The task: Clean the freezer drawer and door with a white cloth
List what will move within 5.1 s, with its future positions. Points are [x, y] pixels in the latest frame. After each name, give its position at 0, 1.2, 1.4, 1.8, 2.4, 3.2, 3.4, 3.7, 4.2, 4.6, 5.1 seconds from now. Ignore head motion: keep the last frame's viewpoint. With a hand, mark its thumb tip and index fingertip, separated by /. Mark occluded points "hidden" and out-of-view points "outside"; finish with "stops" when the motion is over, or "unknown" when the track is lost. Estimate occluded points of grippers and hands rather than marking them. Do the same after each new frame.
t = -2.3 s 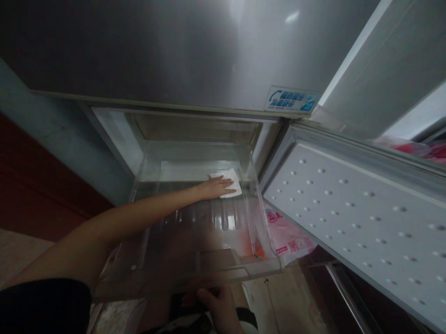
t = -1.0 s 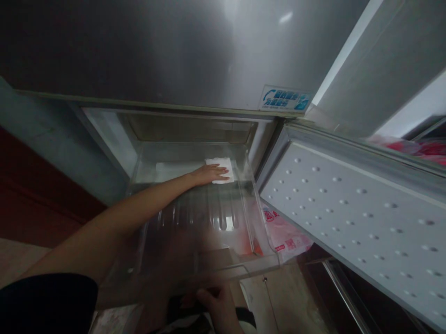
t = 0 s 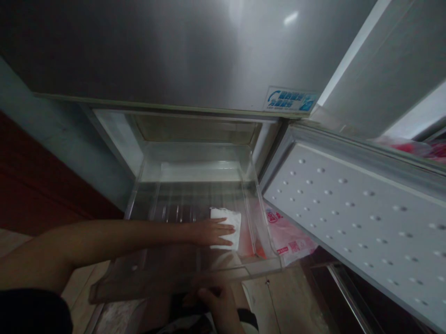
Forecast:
folded white cloth: [225, 228] [223, 201] [224, 227] [223, 216] [222, 170] [226, 228] [226, 207] [224, 175] [225, 209] [226, 230] [224, 177]
left hand: [222, 242]/[231, 246] [222, 209]/[232, 211] [222, 238]/[231, 238] [220, 225]/[230, 227] [220, 175]/[231, 177] [223, 242]/[231, 237] [223, 216]/[233, 218] [222, 181]/[233, 183] [225, 219]/[235, 219] [223, 243]/[229, 237] [223, 183]/[235, 185]
right hand: [197, 291]/[192, 284] [197, 290]/[191, 289] [196, 291]/[193, 285] [199, 289]/[193, 287] [198, 289]/[193, 286] [193, 289]/[188, 298] [194, 289]/[189, 298] [194, 289]/[190, 297] [195, 289]/[189, 297] [195, 290]/[190, 291] [197, 289]/[191, 291]

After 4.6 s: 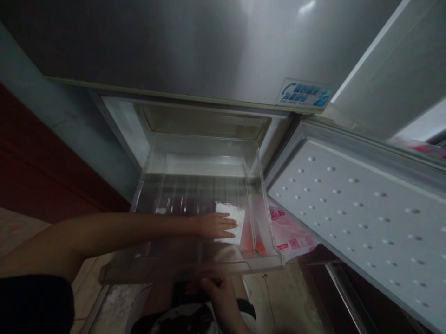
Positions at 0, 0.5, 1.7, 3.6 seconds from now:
folded white cloth: [229, 224] [229, 172] [218, 224] [218, 213]
left hand: [225, 236]/[232, 231] [227, 178]/[239, 181] [215, 238]/[223, 240] [216, 225]/[222, 217]

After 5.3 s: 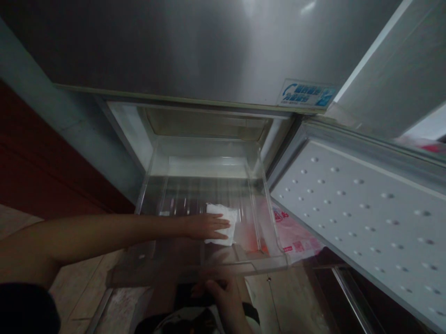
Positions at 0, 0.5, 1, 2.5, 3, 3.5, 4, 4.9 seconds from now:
folded white cloth: [221, 225] [219, 171] [220, 186] [221, 170] [217, 228] [220, 187] [220, 174] [220, 201]
left hand: [218, 231]/[226, 228] [217, 176]/[229, 179] [216, 191]/[229, 194] [216, 175]/[230, 178] [213, 239]/[223, 246] [213, 192]/[226, 199] [217, 179]/[230, 179] [214, 209]/[226, 213]

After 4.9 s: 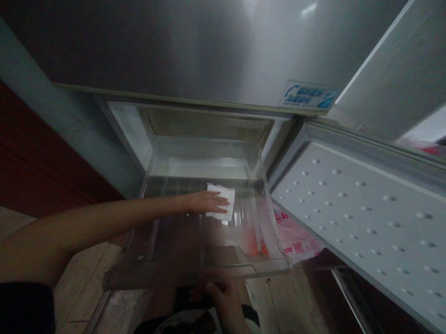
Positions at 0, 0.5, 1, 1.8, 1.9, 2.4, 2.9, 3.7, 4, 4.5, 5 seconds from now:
folded white cloth: [220, 202] [218, 169] [219, 229] [219, 168] [219, 167] [218, 209] [218, 219] [220, 174] [218, 197] [218, 225] [221, 176]
left hand: [214, 210]/[226, 215] [216, 173]/[228, 174] [216, 243]/[226, 248] [217, 174]/[230, 175] [218, 172]/[230, 172] [215, 217]/[227, 223] [213, 227]/[224, 233] [215, 177]/[229, 178] [216, 204]/[228, 205] [212, 235]/[222, 241] [217, 181]/[229, 183]

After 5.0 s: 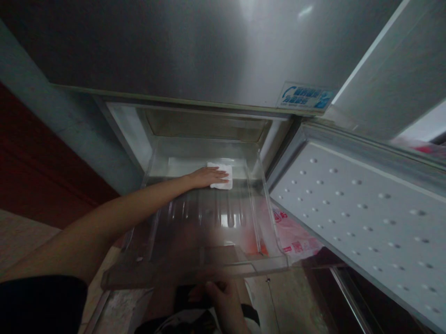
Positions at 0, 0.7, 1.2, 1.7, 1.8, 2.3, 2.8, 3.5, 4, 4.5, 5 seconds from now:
folded white cloth: [220, 176] [218, 225] [220, 197] [218, 181] [218, 178] [216, 228] [219, 181] [218, 216] [203, 227] [208, 180] [207, 176]
left hand: [216, 181]/[229, 183] [213, 234]/[224, 240] [213, 203]/[227, 211] unknown

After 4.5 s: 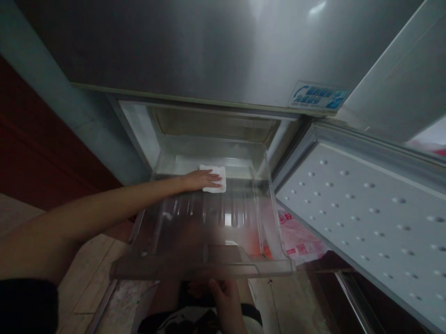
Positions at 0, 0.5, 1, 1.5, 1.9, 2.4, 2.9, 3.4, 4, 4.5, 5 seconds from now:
folded white cloth: [213, 179] [213, 175] [207, 228] [212, 183] [212, 169] [208, 216] [211, 205] [213, 167] [209, 222] [212, 197] [215, 172]
left hand: [210, 186]/[222, 189] [211, 179]/[223, 182] [202, 240]/[214, 247] [207, 188]/[220, 194] [211, 174]/[223, 176] [204, 226]/[217, 232] [202, 210]/[214, 222] [211, 171]/[223, 173] [204, 231]/[218, 236] [205, 203]/[220, 209] [213, 176]/[225, 178]

